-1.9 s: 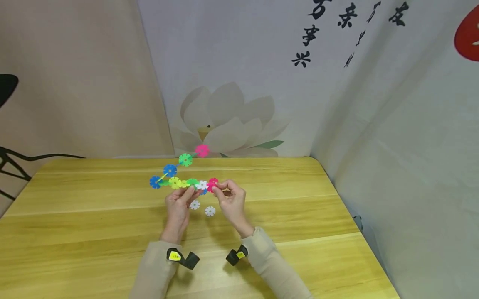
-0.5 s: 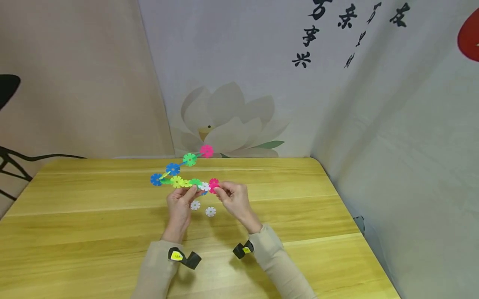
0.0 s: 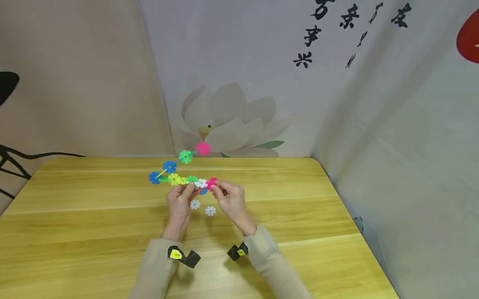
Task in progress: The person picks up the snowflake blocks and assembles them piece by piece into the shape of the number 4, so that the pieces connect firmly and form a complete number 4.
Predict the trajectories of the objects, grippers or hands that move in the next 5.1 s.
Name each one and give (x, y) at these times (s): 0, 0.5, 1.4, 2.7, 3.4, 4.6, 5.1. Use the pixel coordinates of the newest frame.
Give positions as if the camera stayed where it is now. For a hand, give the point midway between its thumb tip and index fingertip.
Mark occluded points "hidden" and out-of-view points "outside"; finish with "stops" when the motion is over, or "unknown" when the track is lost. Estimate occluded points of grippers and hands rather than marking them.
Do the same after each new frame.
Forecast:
multicolored snowflake block assembly: (174, 179) (169, 174) (176, 180) (185, 182) (190, 189) (177, 191) (177, 191)
pink snowflake block: (212, 184) (213, 183) (213, 186) (223, 174) (224, 173) (208, 170) (209, 171)
left hand: (190, 183) (184, 180) (192, 184) (197, 181) (202, 182) (187, 179) (187, 180)
right hand: (208, 186) (209, 184) (209, 187) (220, 173) (220, 173) (206, 212) (209, 216)

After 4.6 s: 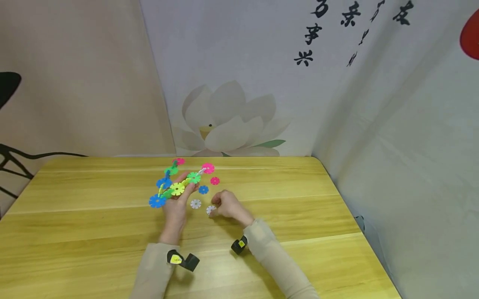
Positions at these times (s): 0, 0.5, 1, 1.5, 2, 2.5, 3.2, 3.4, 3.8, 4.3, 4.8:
multicolored snowflake block assembly: (177, 189) (177, 189) (178, 190) (178, 189) (183, 188) (184, 190) (184, 190) (176, 188) (168, 187) stops
white snowflake block: (211, 210) (210, 213) (211, 213) (212, 199) (207, 186) (207, 187) (207, 186) (198, 182) (191, 182) stops
left hand: (187, 177) (187, 178) (187, 178) (187, 177) (191, 177) (194, 178) (194, 177) (185, 174) (178, 172) stops
right hand: (206, 210) (209, 213) (207, 213) (210, 197) (208, 186) (205, 189) (205, 188) (209, 181) (210, 176) (209, 178) (210, 183)

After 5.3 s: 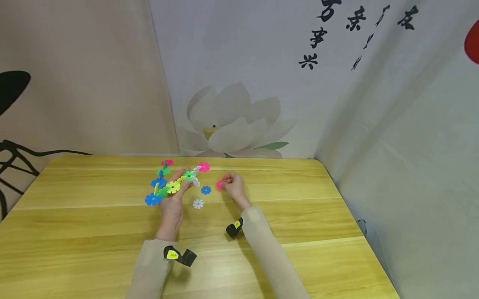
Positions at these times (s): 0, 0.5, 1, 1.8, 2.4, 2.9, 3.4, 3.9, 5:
multicolored snowflake block assembly: (174, 187) (178, 188) (181, 188) (181, 188) (183, 191) (180, 190) (181, 188) (185, 183) (185, 183)
pink snowflake block: (204, 167) (207, 168) (210, 169) (209, 167) (210, 171) (209, 168) (213, 167) (221, 172) (225, 174)
white snowflake block: (196, 182) (200, 184) (203, 184) (202, 184) (204, 187) (202, 186) (203, 185) (206, 186) (207, 187)
pink snowflake block: (220, 184) (217, 190) (213, 192) (210, 192) (210, 192) (207, 192) (208, 192) (210, 193) (206, 196)
left hand: (183, 173) (188, 175) (191, 175) (192, 174) (194, 178) (191, 178) (192, 176) (196, 179) (198, 179)
right hand: (217, 181) (214, 192) (209, 196) (206, 195) (207, 194) (204, 194) (204, 195) (203, 196) (204, 199)

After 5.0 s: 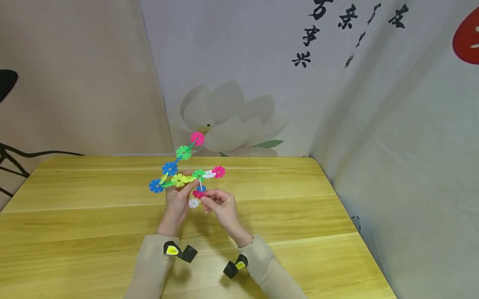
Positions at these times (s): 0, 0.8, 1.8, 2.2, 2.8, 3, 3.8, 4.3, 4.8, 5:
multicolored snowflake block assembly: (179, 180) (165, 176) (167, 179) (172, 179) (178, 178) (180, 179) (182, 180) (178, 179) stops
pink snowflake block: (219, 172) (204, 168) (204, 167) (209, 166) (213, 165) (214, 164) (218, 167) (216, 167) stops
white snowflake block: (201, 184) (187, 181) (190, 182) (195, 181) (200, 181) (202, 180) (204, 183) (200, 182) stops
pink snowflake block: (200, 194) (172, 223) (181, 222) (199, 198) (205, 190) (206, 190) (206, 191) (202, 189) stops
left hand: (192, 177) (179, 170) (180, 172) (186, 171) (190, 171) (192, 172) (194, 174) (190, 175) stops
right hand: (198, 197) (174, 219) (178, 220) (197, 196) (203, 191) (203, 191) (203, 192) (201, 193) (194, 198) (188, 202)

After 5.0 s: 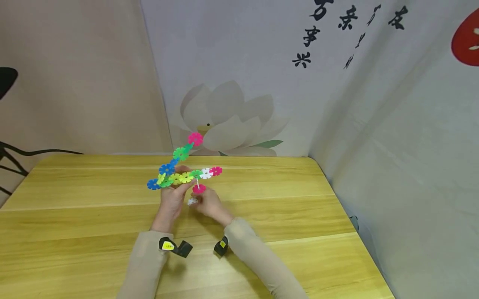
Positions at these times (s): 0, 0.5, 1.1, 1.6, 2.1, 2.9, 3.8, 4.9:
multicolored snowflake block assembly: (177, 179) (176, 179) (176, 178) (181, 179) (186, 181) (185, 180) (186, 181) (177, 180)
pink snowflake block: (216, 171) (216, 170) (215, 172) hidden hidden (221, 177) (225, 179) (216, 181)
white snowflake block: (192, 201) (197, 202) (217, 186) (218, 170) (209, 173) (203, 172) (206, 173) (198, 172)
left hand: (187, 173) (187, 173) (186, 173) (191, 174) (194, 179) (193, 177) (196, 180) (189, 179)
right hand: (188, 202) (191, 205) (215, 184) (217, 167) (207, 168) (199, 170) (202, 176) (206, 173)

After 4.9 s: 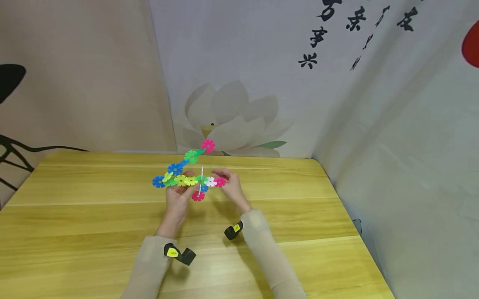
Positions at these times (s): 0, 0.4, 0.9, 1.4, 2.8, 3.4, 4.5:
blue snowflake block: (204, 189) (204, 189) (203, 188) (210, 188) (210, 168) stops
right hand: (209, 174) (198, 186) (200, 187) (210, 181) (209, 165) (207, 167) (217, 168)

